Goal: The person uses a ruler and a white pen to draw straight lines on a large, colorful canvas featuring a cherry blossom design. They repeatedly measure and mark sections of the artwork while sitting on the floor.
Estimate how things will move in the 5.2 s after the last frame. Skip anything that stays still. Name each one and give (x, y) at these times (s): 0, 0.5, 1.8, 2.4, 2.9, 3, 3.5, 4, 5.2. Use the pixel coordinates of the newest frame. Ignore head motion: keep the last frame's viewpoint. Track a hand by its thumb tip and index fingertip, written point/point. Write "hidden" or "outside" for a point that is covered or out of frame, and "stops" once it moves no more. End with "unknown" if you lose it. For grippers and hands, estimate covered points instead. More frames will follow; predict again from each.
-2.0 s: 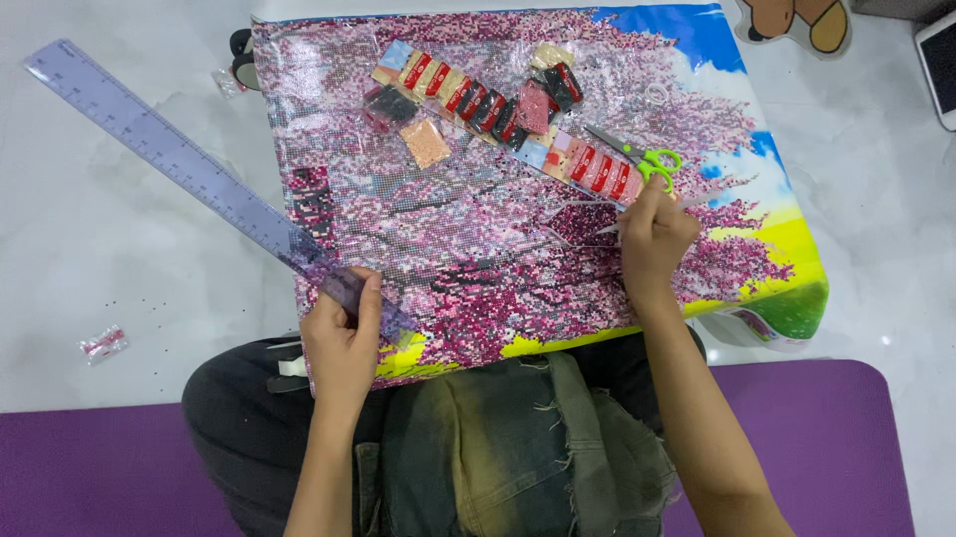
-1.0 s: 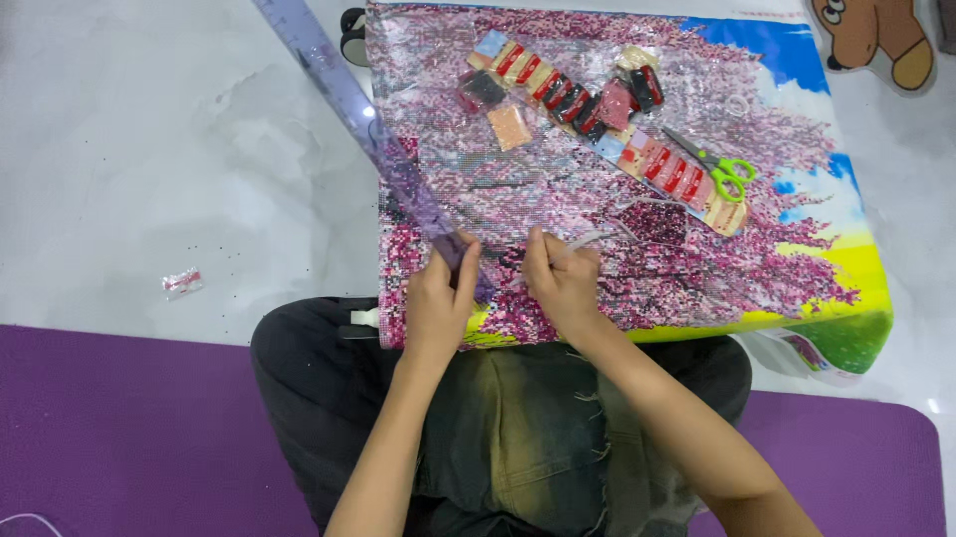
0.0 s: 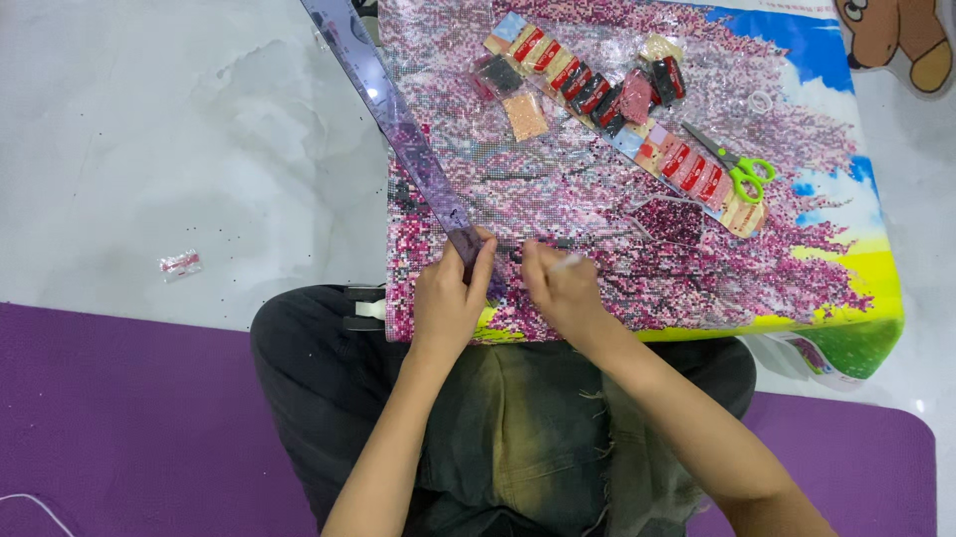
translucent purple ruler: (397, 125) (396, 126) (395, 127) (398, 130) (398, 129) (394, 126) (382, 125) stops
white pen: (553, 268) (561, 260) (561, 259) (544, 233) (540, 261) (554, 259) (839, 210) (755, 224) (748, 222)
right hand: (523, 248)/(532, 286) (529, 236)/(532, 277) (529, 241)/(528, 281) (519, 230)/(524, 274) (514, 240)/(528, 284) (524, 248)/(525, 283) (836, 172)/(791, 205) (753, 183)/(723, 229) (738, 187)/(711, 225)

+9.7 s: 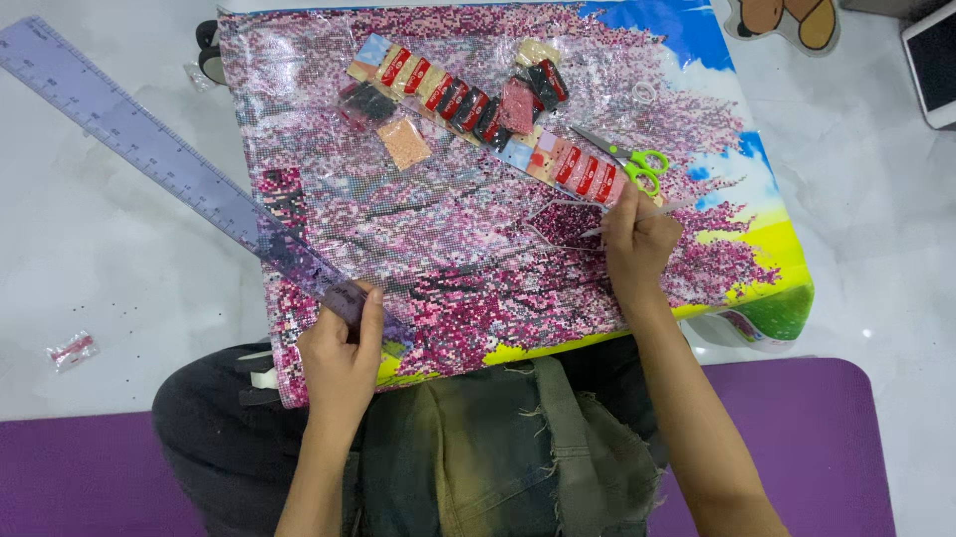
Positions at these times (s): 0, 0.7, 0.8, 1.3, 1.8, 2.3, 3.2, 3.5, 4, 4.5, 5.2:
translucent purple ruler: (206, 188) (206, 187) (206, 187) (210, 193) (173, 188) (187, 190) (220, 186) (217, 186) (207, 181) (236, 241) (255, 232)
white pen: (638, 219) (638, 219) (647, 218) (637, 230) (480, 248) (445, 266) (413, 270) (420, 268) (420, 281) (650, 214) (636, 212)
left hand: (372, 303)/(375, 299) (372, 302)/(375, 299) (372, 302)/(375, 299) (367, 295)/(365, 295) (355, 283)/(351, 280) (349, 281)/(353, 280) (351, 281)/(356, 281) (353, 283)/(355, 281) (360, 282)/(357, 280) (311, 288)/(341, 289) (323, 288)/(355, 290)
right hand: (630, 188)/(604, 225) (624, 190)/(607, 230) (645, 184)/(612, 223) (640, 190)/(623, 234) (458, 217)/(446, 269) (407, 255)/(414, 302) (384, 264)/(400, 285) (389, 245)/(401, 290) (386, 267)/(408, 298) (637, 175)/(602, 216) (618, 176)/(595, 223)

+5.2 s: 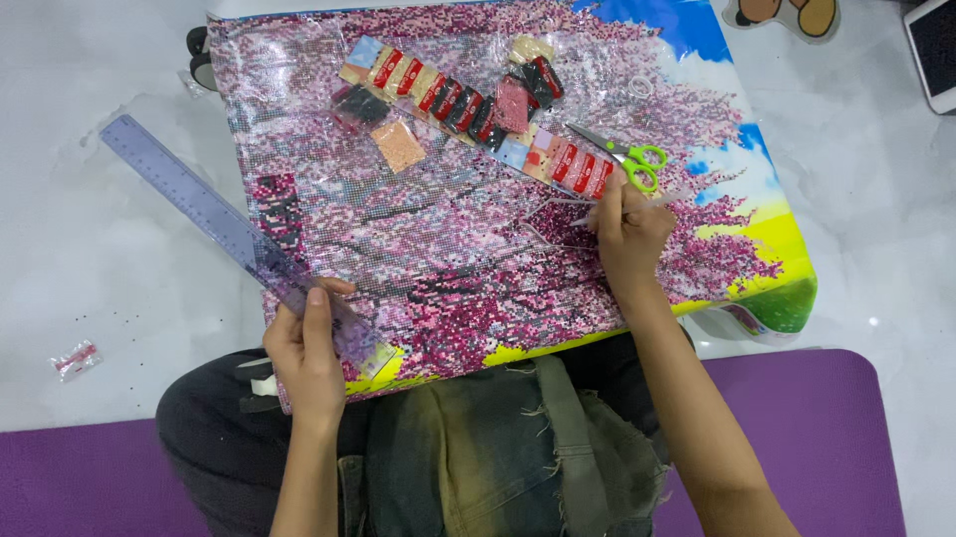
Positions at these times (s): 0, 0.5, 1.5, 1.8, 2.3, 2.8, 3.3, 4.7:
translucent purple ruler: (243, 242) (247, 242) (237, 240) (209, 229) (149, 198) (196, 193) stops
white pen: (630, 210) (636, 205) (665, 198) (648, 210) (441, 261) (426, 267) (390, 258) (402, 265)
left hand: (315, 296)/(347, 296) (318, 295)/(348, 295) (326, 294)/(348, 295) (335, 297)/(349, 297) (336, 291)/(341, 285) stops
right hand: (610, 174)/(589, 222) (623, 170)/(597, 216) (662, 162)/(628, 199) (629, 172)/(627, 212) (407, 239)/(407, 292) (388, 256)/(403, 297) (359, 255)/(390, 289) (370, 259)/(392, 297)

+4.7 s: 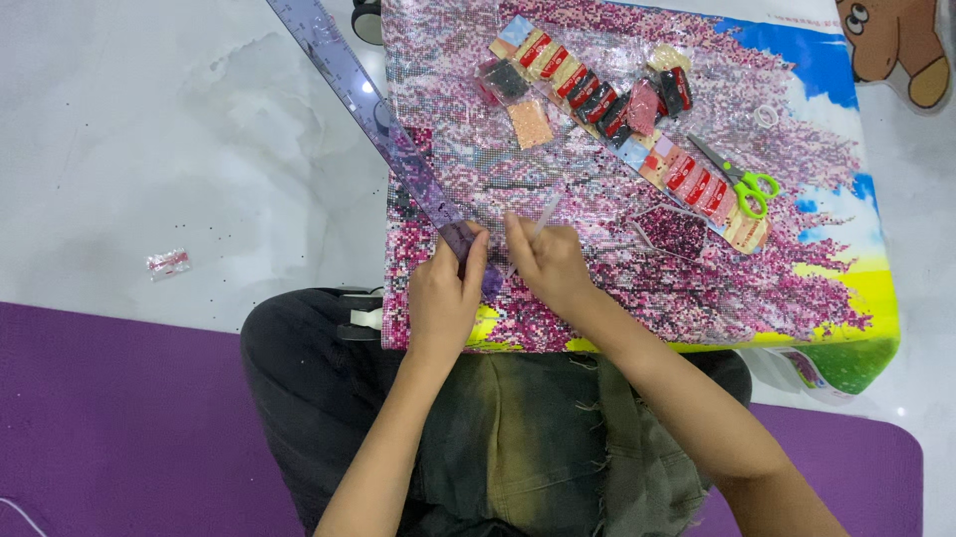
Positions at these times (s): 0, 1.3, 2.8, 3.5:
white pen: (533, 234) (776, 215) (777, 214) (765, 214)
right hand: (506, 222)/(513, 263) (758, 172)/(732, 213) (769, 178)/(730, 219) (754, 182)/(718, 225)

